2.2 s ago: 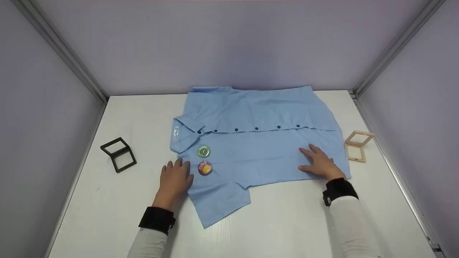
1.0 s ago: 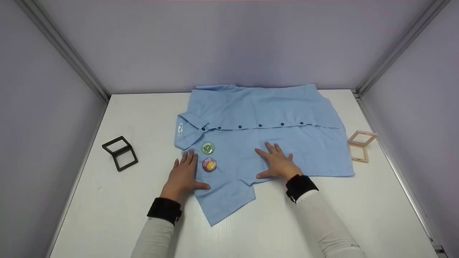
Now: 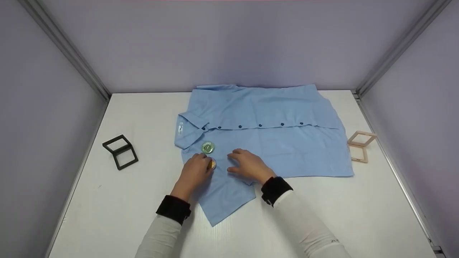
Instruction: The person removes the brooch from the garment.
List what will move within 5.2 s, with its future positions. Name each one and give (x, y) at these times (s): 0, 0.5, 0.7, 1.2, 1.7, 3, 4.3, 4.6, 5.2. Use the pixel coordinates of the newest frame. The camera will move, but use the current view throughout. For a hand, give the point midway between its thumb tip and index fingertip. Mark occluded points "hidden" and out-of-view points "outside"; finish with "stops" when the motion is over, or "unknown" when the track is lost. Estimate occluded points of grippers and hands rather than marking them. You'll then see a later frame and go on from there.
left hand: (209, 167) (211, 167) (210, 165) (211, 161) (209, 157) (200, 158) stops

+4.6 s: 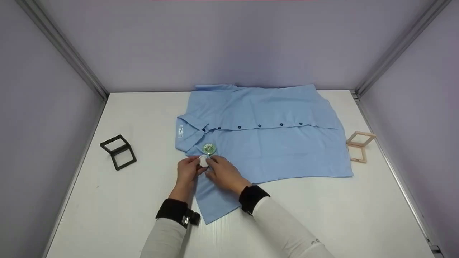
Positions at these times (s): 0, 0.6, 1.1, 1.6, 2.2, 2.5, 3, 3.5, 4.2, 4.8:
purple and yellow round brooch: (204, 161) (204, 161) (204, 161) (205, 158) (206, 158) (205, 159) (202, 164) (203, 162) (214, 156) (219, 157)
left hand: (200, 159) (200, 159) (200, 158) (203, 154) (205, 157) (204, 159) (199, 161) (199, 157) (206, 153) (212, 153)
right hand: (205, 166) (206, 166) (211, 166) (211, 167) (212, 167) (212, 167) (213, 169) (215, 163) (219, 157) (220, 156)

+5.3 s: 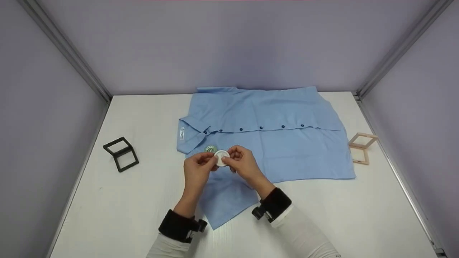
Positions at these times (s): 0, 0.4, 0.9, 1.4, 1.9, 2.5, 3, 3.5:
purple and yellow round brooch: (222, 158) (222, 158) (221, 159) (222, 159) (221, 158) (233, 157) (254, 155) (292, 147)
left hand: (214, 156) (215, 156) (215, 156) (215, 157) (214, 155) (225, 160) (231, 166) (221, 167)
right hand: (223, 157) (223, 157) (223, 157) (223, 157) (226, 157) (236, 156) (257, 154) (296, 148)

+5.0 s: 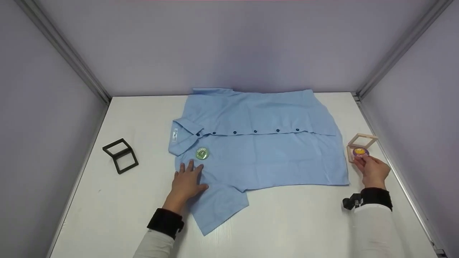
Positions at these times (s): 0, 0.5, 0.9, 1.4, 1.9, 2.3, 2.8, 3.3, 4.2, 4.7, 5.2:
right hand: (363, 155) (362, 157) (361, 156) (363, 158) (368, 136) (361, 135) (361, 139) (362, 149) (363, 159) (362, 161) (361, 162)

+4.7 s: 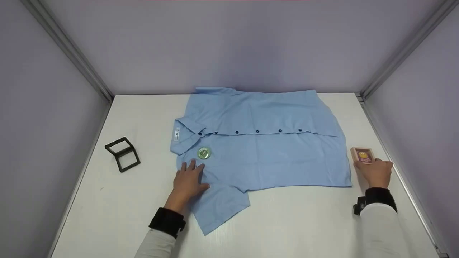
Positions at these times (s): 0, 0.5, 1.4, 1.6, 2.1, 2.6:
right hand: (365, 163) (364, 164) (366, 158) (351, 152) (296, 156) (289, 161)

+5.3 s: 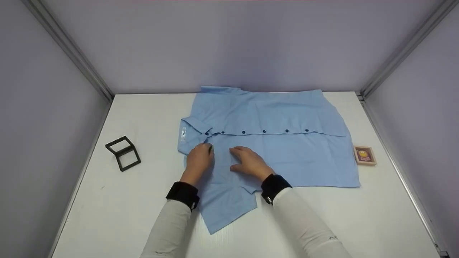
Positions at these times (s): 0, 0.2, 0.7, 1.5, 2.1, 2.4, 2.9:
left hand: (210, 152) (210, 149) (210, 146) (204, 145) (204, 147) stops
right hand: (229, 159) (229, 158) (229, 159) (230, 163) (228, 160) (218, 149) (214, 146)

